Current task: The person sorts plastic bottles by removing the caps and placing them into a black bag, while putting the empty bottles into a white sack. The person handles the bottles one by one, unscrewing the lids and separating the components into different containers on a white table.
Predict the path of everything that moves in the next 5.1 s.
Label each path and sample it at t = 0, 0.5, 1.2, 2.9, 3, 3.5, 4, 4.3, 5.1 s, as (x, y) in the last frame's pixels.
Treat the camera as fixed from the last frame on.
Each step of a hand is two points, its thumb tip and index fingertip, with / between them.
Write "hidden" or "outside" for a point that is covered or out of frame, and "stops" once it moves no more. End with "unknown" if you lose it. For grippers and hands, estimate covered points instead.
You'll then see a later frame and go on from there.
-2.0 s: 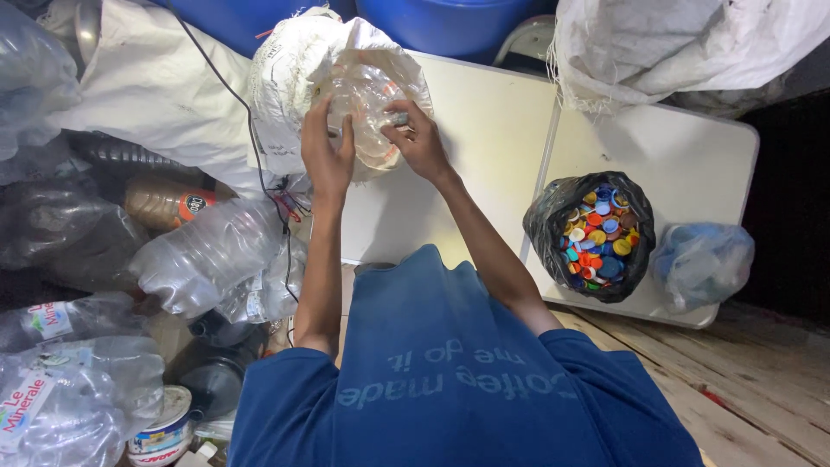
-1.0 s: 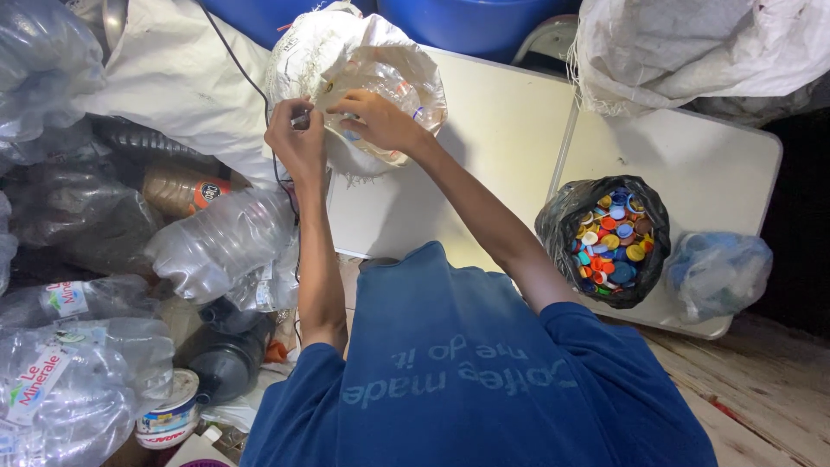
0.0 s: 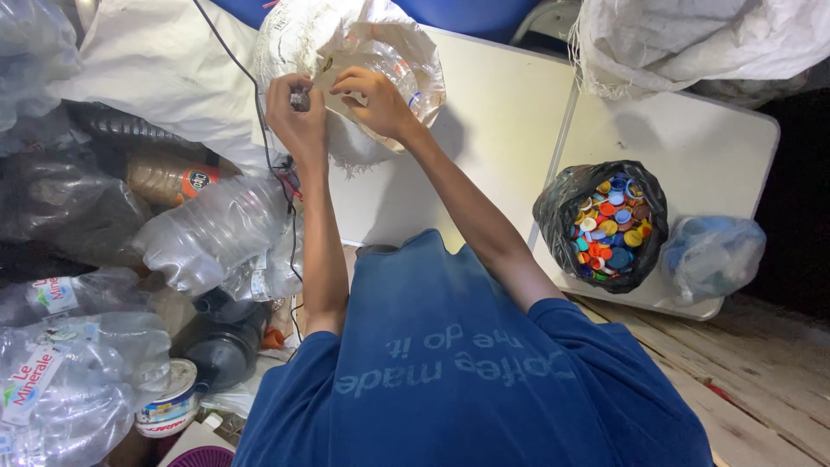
white woven sack of clear bottles: (353, 71) (411, 111) stops
clear crumpled plastic bottle: hidden hidden hidden hidden hidden (669, 49) (581, 128) (568, 160) (557, 214)
red bottle cap: hidden hidden hidden hidden hidden hidden hidden (643, 181) (616, 235)
left hand: (310, 91)/(307, 85) (363, 101)/(355, 95) (528, 151)/(536, 137) outside outside (703, 37)/(700, 35) (595, 99)/(594, 88) (586, 147)/(587, 131) (579, 237)/(588, 217)
right hand: (345, 104)/(334, 95) (406, 93)/(397, 84) (565, 177)/(569, 168) outside outside (780, 13)/(771, 10) (680, 129)/(663, 125) (650, 180)/(645, 177) (619, 226)/(614, 224)

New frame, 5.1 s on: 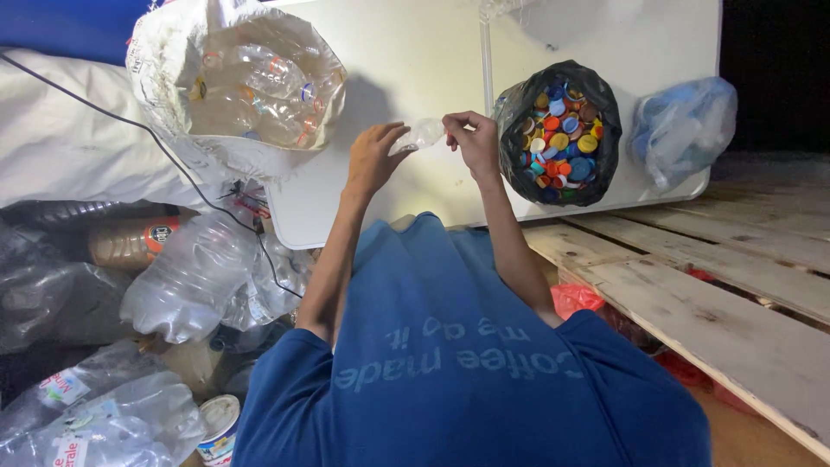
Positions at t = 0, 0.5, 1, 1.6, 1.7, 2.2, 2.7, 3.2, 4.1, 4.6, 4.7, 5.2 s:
clear crumpled plastic bottle: (421, 134) (415, 147) (415, 141) (395, 139) (392, 141) (404, 134) (403, 141) (403, 141) (415, 138) (406, 133) (407, 137) (400, 136)
red bottle cap: (449, 131) (439, 132) (443, 131) (441, 132) (436, 139) (422, 157) (468, 147) (581, 162) hidden hidden hidden hidden
left hand: (410, 148)/(405, 125) (406, 151)/(399, 139) (405, 145)/(396, 131) (402, 155)/(414, 125) (396, 155)/(413, 129) (418, 179)/(409, 145) (456, 159)/(451, 126) (507, 184)/(525, 171) (415, 165)/(407, 136) (400, 145)/(373, 130) (403, 145)/(372, 131) (409, 133)/(388, 123)
right hand: (445, 120)/(443, 120) (434, 131)/(436, 127) (437, 131)/(438, 125) (434, 134)/(436, 125) (431, 141)/(433, 132) (421, 149)/(425, 145) (459, 151)/(467, 141) (574, 161)/(587, 153) (450, 148)/(446, 133) (410, 163)/(414, 112) (406, 169)/(408, 117) (411, 160)/(407, 136)

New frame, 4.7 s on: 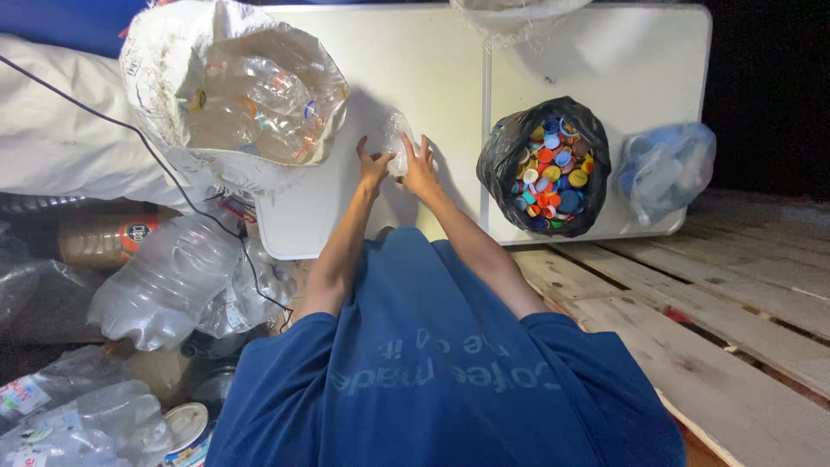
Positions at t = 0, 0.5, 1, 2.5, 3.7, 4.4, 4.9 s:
white woven sack of clear bottles: (233, 93) (233, 93) (233, 93) (197, 113) stops
clear crumpled plastic bottle: (398, 143) (391, 141) (381, 143) (229, 116) (212, 99) (204, 110) (208, 106)
left hand: (394, 156)/(364, 138) (402, 146)/(381, 132) (372, 155)/(343, 113) (151, 172)/(115, 133) (131, 161)/(91, 129) (141, 166)/(101, 131) (139, 168)/(99, 131)
right hand: (396, 182)/(403, 130) (402, 173)/(400, 148) (375, 187)/(369, 159) (203, 171)/(163, 165) (184, 128)/(164, 98) (153, 144)/(138, 104) (132, 141)/(126, 113)

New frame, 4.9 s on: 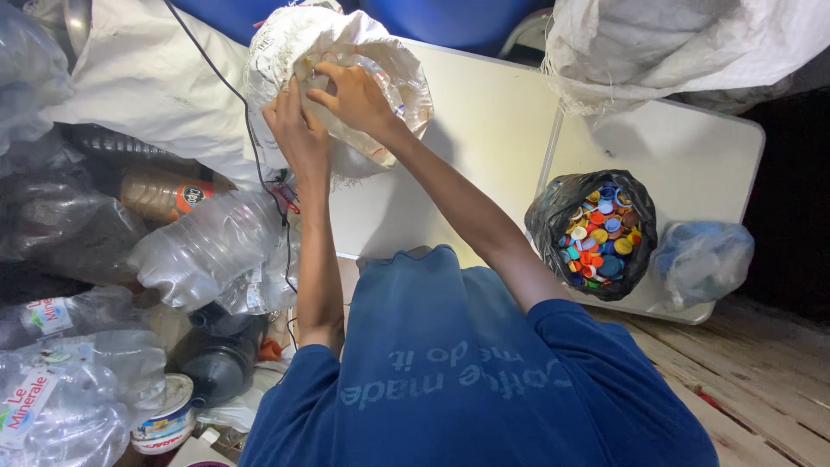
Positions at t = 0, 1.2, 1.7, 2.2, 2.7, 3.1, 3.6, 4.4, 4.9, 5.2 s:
white woven sack of clear bottles: (340, 88) (336, 89) (357, 89) stops
clear bottle with yellow neck ring: hidden hidden hidden hidden hidden (687, 56) (567, 121) (530, 175) (522, 185) (524, 189)
white bottle cap: hidden hidden hidden hidden hidden hidden (586, 67) (563, 159) (557, 168) (554, 173)
left hand: (308, 118)/(295, 76) (289, 103)/(286, 75) (393, 127)/(399, 102) (542, 155)/(558, 142) (597, 124)/(617, 102) (584, 132)/(591, 112) (571, 140)/(570, 125) (526, 200)/(522, 165) (513, 203)/(519, 172) (516, 212)/(516, 183)
right hand: (311, 94)/(316, 69) (297, 98)/(292, 84) (418, 131)/(439, 94) (611, 123)/(640, 107) unknown

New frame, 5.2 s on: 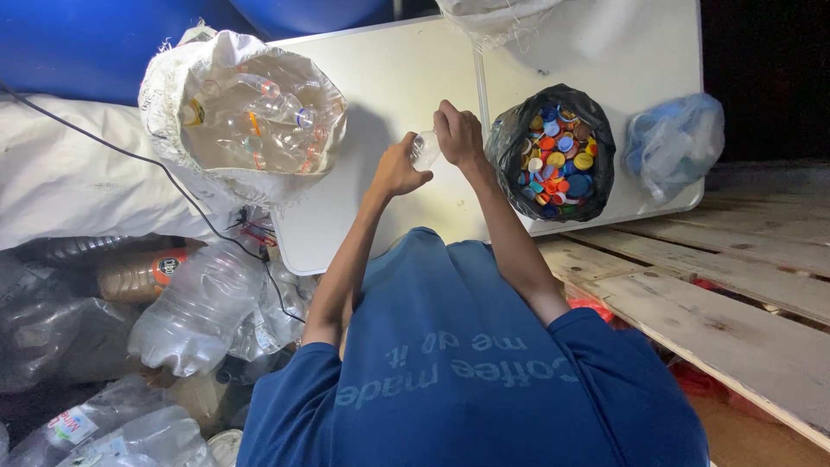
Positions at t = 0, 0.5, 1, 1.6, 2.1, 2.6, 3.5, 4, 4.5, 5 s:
white woven sack of clear bottles: (243, 117) (243, 117) (243, 117) (243, 117) (243, 117) (243, 117) (243, 117) (243, 117) (243, 117) (227, 146)
clear bottle with yellow neck ring: (424, 148) (422, 156) (406, 176) (413, 147) (403, 160) (423, 150) (423, 150) (402, 150) (330, 122) (234, 130)
white bottle cap: (439, 121) (435, 133) (439, 144) (435, 172) (434, 187) (560, 166) hidden hidden hidden hidden
left hand: (426, 174)/(417, 145) (421, 176)/(424, 149) (412, 177)/(411, 157) (400, 166)/(393, 142) (409, 193)/(409, 175) (499, 171)/(509, 154) (423, 179)/(421, 165) (382, 200)/(372, 190) (283, 200)/(244, 228) (225, 163)/(163, 187)
right hand: (438, 109)/(442, 122) (438, 123)/(432, 124) (435, 153)/(433, 139) (414, 171)/(432, 167) (434, 186)/(430, 177) (549, 169)/(564, 155) (444, 176)/(455, 149) (407, 178)/(426, 159) (361, 158)/(362, 125) (287, 157)/(247, 132)

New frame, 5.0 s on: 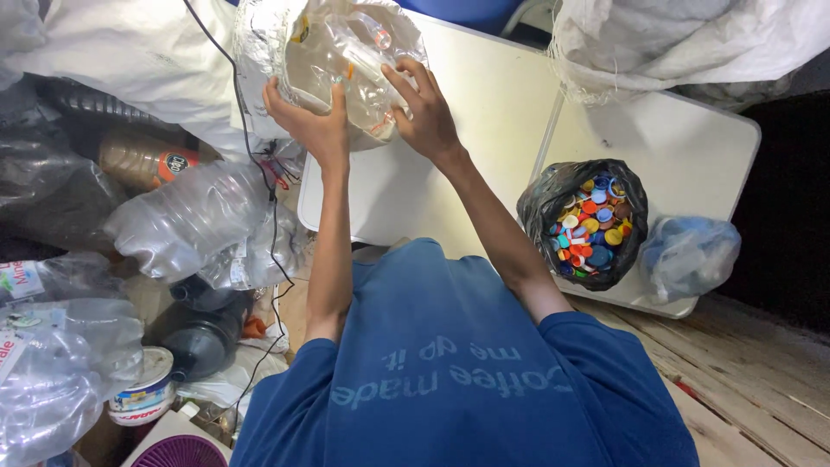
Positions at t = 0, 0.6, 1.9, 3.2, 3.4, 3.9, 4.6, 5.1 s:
white woven sack of clear bottles: (331, 67) (333, 54) (319, 47) (394, 56) (394, 56) (369, 44) (342, 34) (371, 44)
clear bottle with yellow neck ring: (370, 58) (341, 68) hidden (370, 73) (370, 73) (370, 73) hidden hidden
left hand: (338, 84)/(270, 76) (305, 84)/(277, 71) (270, 79)/(244, 57) (446, 152)/(447, 129) (430, 153)/(429, 133) (340, 88)/(291, 55) (266, 92)/(214, 72) (271, 93)/(217, 67)
right hand: (400, 109)/(384, 68) (369, 86)/(339, 86) (303, 77)/(269, 62) (548, 174)/(556, 164) (528, 167)/(534, 156) (426, 88)/(429, 79) (445, 54)/(448, 55) (488, 71)/(492, 62)

